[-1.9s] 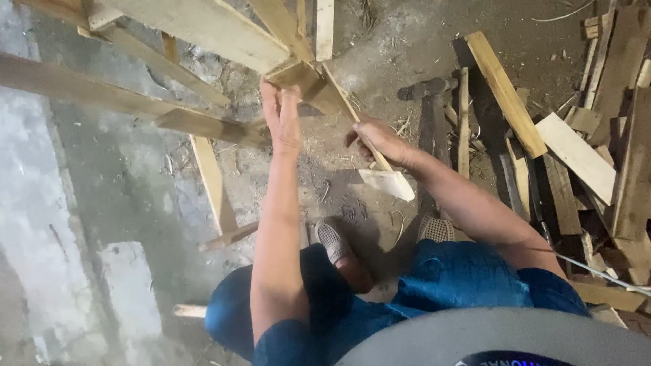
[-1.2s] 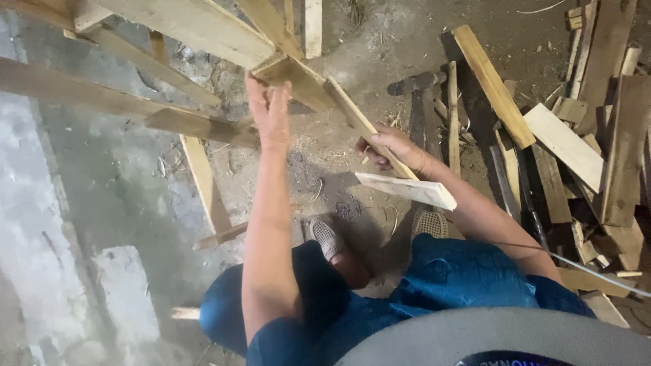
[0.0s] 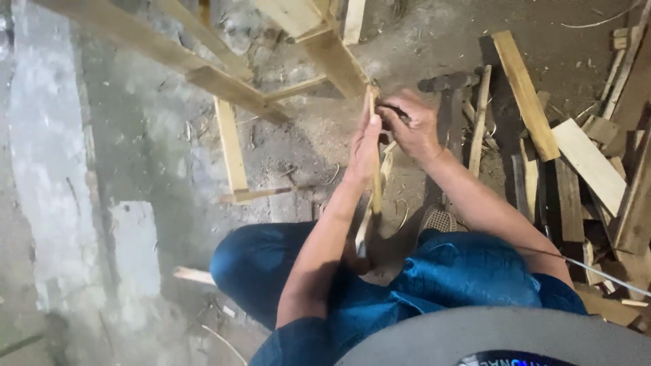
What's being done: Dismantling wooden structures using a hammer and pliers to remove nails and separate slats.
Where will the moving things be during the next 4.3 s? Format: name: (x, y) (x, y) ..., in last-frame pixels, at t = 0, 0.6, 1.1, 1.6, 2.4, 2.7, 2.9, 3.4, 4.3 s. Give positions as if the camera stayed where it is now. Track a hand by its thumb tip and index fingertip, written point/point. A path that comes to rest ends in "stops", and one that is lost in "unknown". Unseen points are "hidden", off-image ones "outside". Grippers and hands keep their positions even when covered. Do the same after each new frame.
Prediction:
T-shaped piece of two nailed wooden slats: (375, 165) (374, 173) (376, 179) (393, 178) (426, 180) (431, 178) (433, 178) (382, 181) (402, 184)
hammer with dark head and wooden handle: (452, 100) (452, 100) (452, 100) (452, 100) (452, 100) (452, 100) (452, 100) (452, 100) (505, 111)
left hand: (377, 116)/(371, 94) (369, 128)/(365, 101) (369, 129)/(370, 98) (404, 142)/(401, 109) (456, 174)/(429, 128) (456, 174)/(431, 131) (458, 173)/(437, 131) (400, 167)/(395, 177) (410, 159)/(399, 158)
right hand: (377, 110)/(377, 103) (372, 118)/(373, 115) (382, 114)/(377, 115) (412, 122)/(405, 124) (445, 137)/(430, 123) (452, 139)/(442, 126) (452, 140)/(445, 128) (467, 127)/(477, 106) (503, 186)/(515, 169)

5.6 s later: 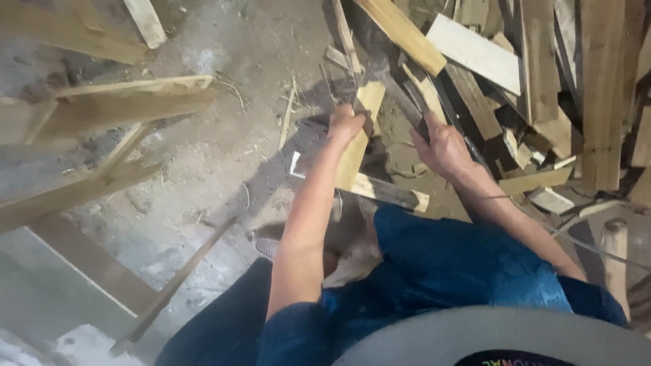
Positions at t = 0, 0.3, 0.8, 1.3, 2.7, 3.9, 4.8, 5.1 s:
T-shaped piece of two nailed wooden slats: (357, 145) (362, 140) (363, 139) (350, 138) outside (298, 129) (321, 123) (324, 127)
hammer with dark head and wooden handle: (392, 81) (394, 71) (393, 66) (416, 83) hidden (405, 93) (402, 108) (389, 104)
left hand: (366, 113)/(356, 110) (372, 116)/(362, 116) (370, 118)/(363, 118) (358, 115)/(351, 117) (288, 342)/(269, 347) (299, 145)/(288, 97) (320, 142)/(326, 93) (317, 143)/(322, 111)
right hand: (411, 133)/(425, 126) (412, 126)/(425, 120) (410, 121)/(422, 114) (427, 136)/(431, 141) outside (408, 154)/(426, 118) (411, 150)/(419, 127) (405, 148)/(408, 125)

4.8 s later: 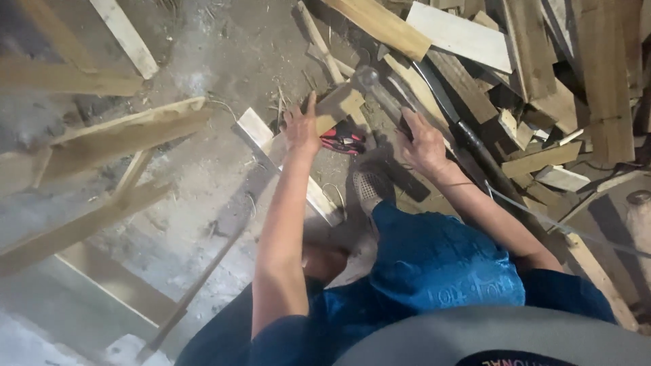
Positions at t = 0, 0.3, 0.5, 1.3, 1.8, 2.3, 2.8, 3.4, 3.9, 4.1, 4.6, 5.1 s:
T-shaped piece of two nailed wooden slats: (313, 122) (317, 125) (318, 125) (286, 145) (249, 192) (188, 208) (207, 225) (174, 214) (165, 215) (174, 214) (166, 221) (171, 223)
hammer with dark head and wooden handle: (380, 95) (369, 93) (369, 92) (378, 86) (352, 110) stops
large wooden slat frame: (61, 198) (61, 198) (61, 198) (61, 198) (61, 198) (61, 198) (61, 198) outside outside outside outside outside
left hand: (315, 140)/(313, 92) (312, 142)/(313, 110) (311, 144)/(311, 112) (289, 162)/(271, 131) (258, 193)/(230, 190) (206, 226)/(179, 198) (91, 229)/outside (64, 189)/outside (83, 184)/(22, 199) (105, 172)/(48, 216) (82, 181)/(21, 206) (90, 172)/(39, 195)
right hand: (398, 135)/(401, 111) (391, 134)/(391, 110) (393, 133)/(392, 108) (386, 127)/(394, 106) (328, 177)/(322, 137) (164, 221)/(153, 169) (151, 205)/(139, 182) (127, 195)/(108, 171) (112, 197)/(94, 176) (116, 196)/(97, 177) (102, 202)/(92, 183) (132, 195)/(109, 169)

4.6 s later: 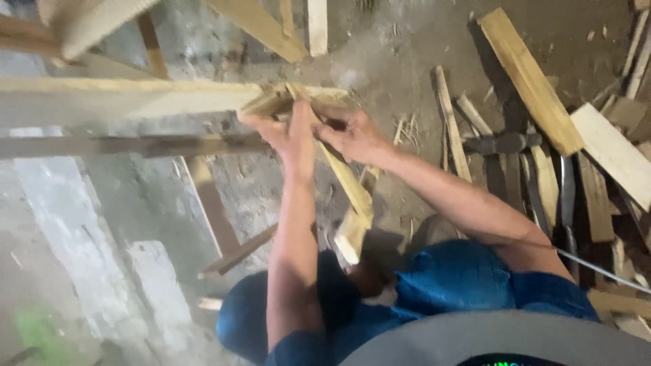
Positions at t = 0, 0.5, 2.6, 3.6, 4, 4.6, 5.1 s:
T-shaped piece of two nailed wooden slats: (339, 171) (332, 173) (342, 162) (350, 164) (361, 168) (384, 192) (404, 196)
large wooden slat frame: (173, 110) (185, 104) (175, 106) (178, 108) (179, 108) (263, 120) (263, 120)
left hand: (303, 103)/(249, 96) (310, 99)/(264, 95) (332, 99)/(247, 109) (331, 105)/(250, 107) (348, 104)/(246, 115) (417, 134)/(347, 103) (414, 150)/(421, 134)
right hand: (313, 129)/(309, 109) (324, 134)/(318, 104) (354, 200)/(352, 189) (357, 207)/(350, 194) (362, 206)/(354, 197) (390, 218)/(381, 203) (434, 224)/(445, 198)

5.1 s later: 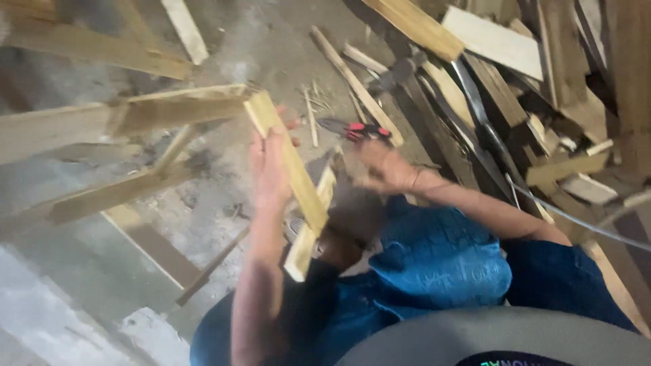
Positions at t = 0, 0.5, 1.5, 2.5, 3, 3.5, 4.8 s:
T-shaped piece of two nailed wooden slats: (292, 171) (244, 206) (246, 232) (351, 150) stops
left hand: (276, 126)/(280, 109) (224, 195)/(236, 166) (220, 220)/(209, 202) (346, 118)/(335, 110) (356, 121)/(334, 101) (361, 115)/(357, 111) (358, 102)/(356, 102)
right hand: (353, 183)/(352, 157) (372, 157)/(374, 154) (339, 179)/(329, 172) (408, 129)/(406, 124) (366, 107)/(364, 104) (364, 108)/(365, 106) (361, 131)/(361, 126)

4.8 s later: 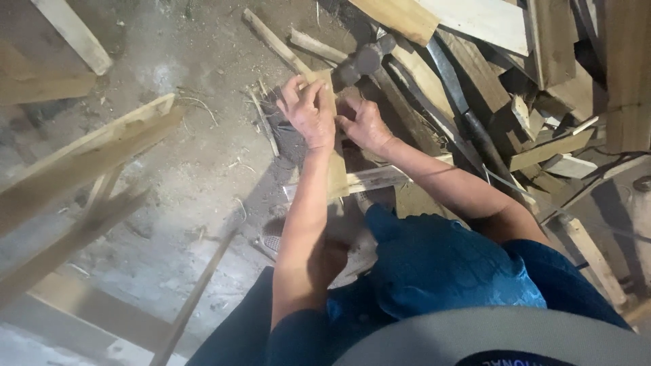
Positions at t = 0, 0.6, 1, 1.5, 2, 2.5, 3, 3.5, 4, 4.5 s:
hammer with dark head and wooden handle: (379, 77) (379, 77) (388, 86) (368, 100) (355, 102) (370, 93) (382, 82) (389, 75) stops
left hand: (328, 84)/(327, 84) (328, 85)/(327, 86) (326, 87)/(327, 87) (330, 85)/(328, 94) (331, 87)/(330, 95) (322, 89)/(321, 90) (317, 106)/(315, 102) (326, 105)/(322, 102) (306, 80)/(305, 80) (301, 89)/(299, 80)
right hand: (336, 119)/(336, 111) (393, 118)/(406, 89) (398, 121)/(410, 99) (388, 129)/(391, 104) (382, 127)/(373, 101) (390, 124)/(386, 95) (384, 114)/(386, 90) (333, 102)/(329, 100) (346, 96)/(344, 94) (342, 96)/(343, 94)

